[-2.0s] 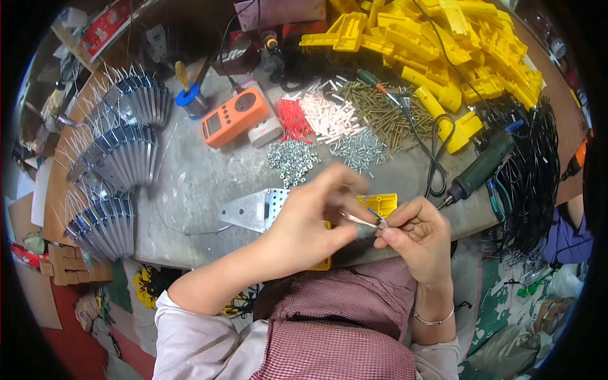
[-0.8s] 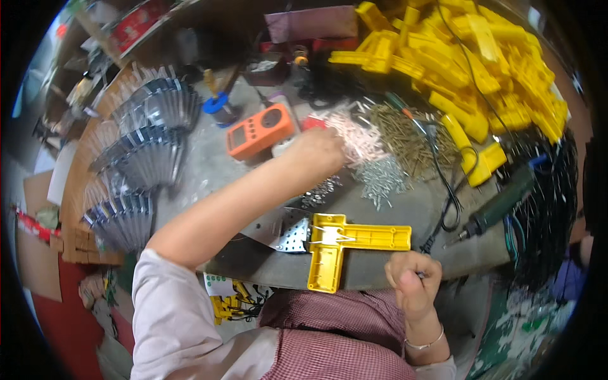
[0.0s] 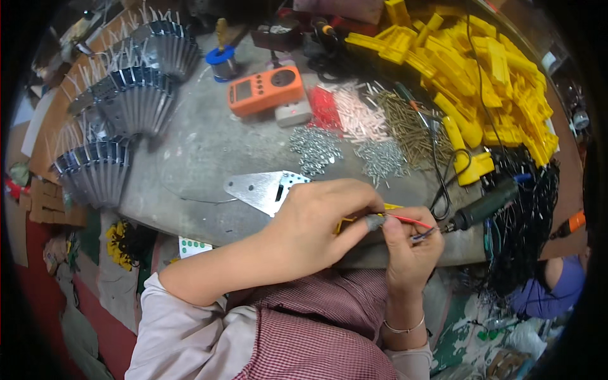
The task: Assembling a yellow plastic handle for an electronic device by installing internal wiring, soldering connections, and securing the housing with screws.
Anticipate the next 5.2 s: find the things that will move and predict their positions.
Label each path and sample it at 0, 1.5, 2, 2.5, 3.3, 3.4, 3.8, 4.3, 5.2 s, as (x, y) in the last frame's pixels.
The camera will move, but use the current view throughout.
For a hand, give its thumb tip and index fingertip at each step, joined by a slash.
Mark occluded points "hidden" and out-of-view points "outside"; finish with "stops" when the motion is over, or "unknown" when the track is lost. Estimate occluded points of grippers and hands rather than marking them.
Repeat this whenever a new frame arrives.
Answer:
black power cord with plug: (444, 186) (430, 190) (431, 193) (429, 190) (424, 190) (424, 190) (424, 184) (432, 186) (431, 186)
small red wired component: (404, 219) hidden hidden (324, 206) (338, 214) (339, 213) (339, 216) (337, 220) (332, 224)
left hand: (363, 221)/(373, 208) (329, 222)/(335, 210) (325, 220)/(333, 208) (322, 218)/(329, 212) (325, 222)/(334, 212) (325, 222)/(335, 212) (326, 224)/(339, 214) (321, 226)/(334, 218) (324, 199)/(333, 189)
right hand: (384, 216)/(388, 212) (357, 227)/(359, 218) (367, 219)/(367, 218) (348, 222)/(350, 214) (347, 226)/(350, 214) (347, 224)/(350, 214) (348, 226)/(356, 220) (345, 232)/(352, 226) (358, 227)/(358, 219)

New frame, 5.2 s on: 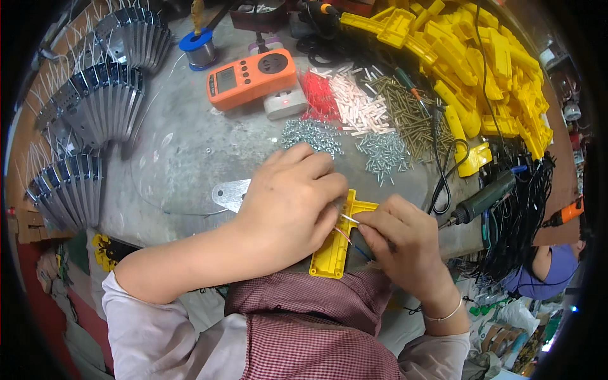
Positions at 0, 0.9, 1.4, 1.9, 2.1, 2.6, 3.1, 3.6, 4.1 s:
strand of solder wire: (147, 199) (147, 199) (147, 199) (147, 199) (147, 199) (147, 199) (147, 199) (147, 199) (214, 223)
left hand: (326, 203)/(336, 191) (331, 212)/(341, 201) (333, 216)/(342, 206) (337, 216)/(347, 207) (338, 219)/(347, 208) (333, 216)/(347, 211) (335, 222)/(351, 217) (339, 231)/(352, 219) (191, 227)/(202, 215)
right hand: (364, 230)/(364, 221) (364, 209)/(372, 209) (376, 223)/(383, 213) (364, 216)/(365, 208) (366, 208)/(367, 208) (363, 216)/(367, 208) (359, 232)/(360, 218) (358, 234)/(359, 225) outside

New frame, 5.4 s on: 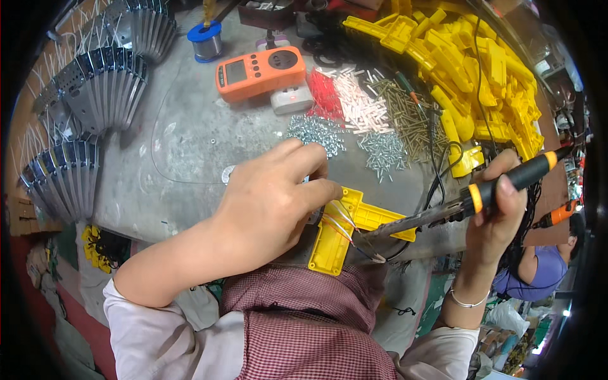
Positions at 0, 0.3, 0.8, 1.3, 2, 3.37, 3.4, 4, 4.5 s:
yellow handle housing with metal plate: (344, 218) (344, 218) (344, 218) (344, 218) (344, 218) (333, 207) (338, 207) (342, 219) (340, 238)
black and orange soldering iron: (480, 196) (469, 209) (466, 210) (477, 223) (465, 225) (323, 13) stops
strand of solder wire: (161, 173) (166, 183) (169, 182) (168, 191) (174, 190) hidden hidden (147, 195) (147, 195)
left hand: (308, 199)/(333, 192) (318, 209)/(340, 201) (320, 213)/(345, 203) (296, 220)/(328, 211) (316, 230)/(347, 224) (323, 232)/(343, 215) (321, 229)/(341, 209) (315, 235)/(342, 222) (335, 221)/(345, 209)
right hand: (505, 172)/(488, 173) (488, 187)/(471, 185) (484, 190)/(470, 185) (498, 207)/(480, 199) (484, 207)/(469, 201) (379, 143)/(378, 121) (387, 199)/(386, 183) (367, 240)/(373, 230) (384, 215)/(382, 216)

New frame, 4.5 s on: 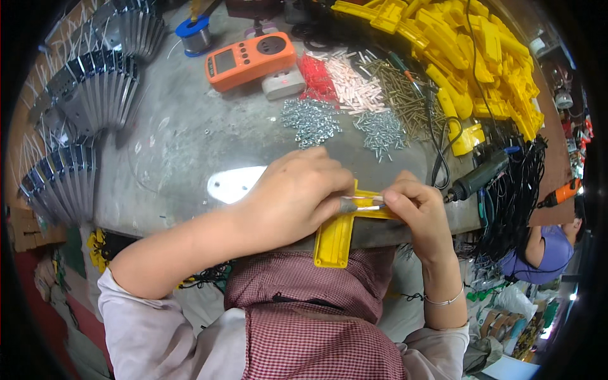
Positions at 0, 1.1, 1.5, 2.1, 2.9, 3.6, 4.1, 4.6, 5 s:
yellow handle housing with metal plate: (340, 220) (337, 215) (337, 214) (332, 233) (337, 216) (335, 220) stops
green and orange screwdriver: (402, 68) (402, 68) (402, 68) (402, 68) (408, 38) hidden hidden hidden hidden
left hand: (335, 203)/(344, 191) (325, 201)/(332, 192) (326, 207)/(335, 191) (319, 213)/(329, 202) (324, 222)/(325, 217) (315, 226)/(318, 220) (320, 228)/(323, 220) (331, 227)/(331, 215) (449, 242)/(468, 223)
right hand: (385, 195)/(383, 197) (360, 205)/(362, 209) (362, 202)/(365, 203) (351, 234)/(358, 234) (407, 45)/(412, 35) (483, 152)/(445, 209) (473, 161)/(436, 220) (455, 156)/(424, 220) (413, 139)/(383, 182)

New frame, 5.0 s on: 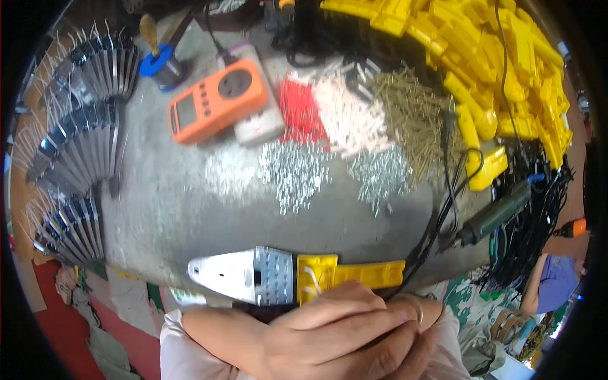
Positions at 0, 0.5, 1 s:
left hand: (409, 353)/(432, 346) outside/(324, 233) (313, 327)/(326, 301)
right hand: (350, 330)/(336, 311) (476, 154)/(479, 102) (349, 289)/(333, 277)

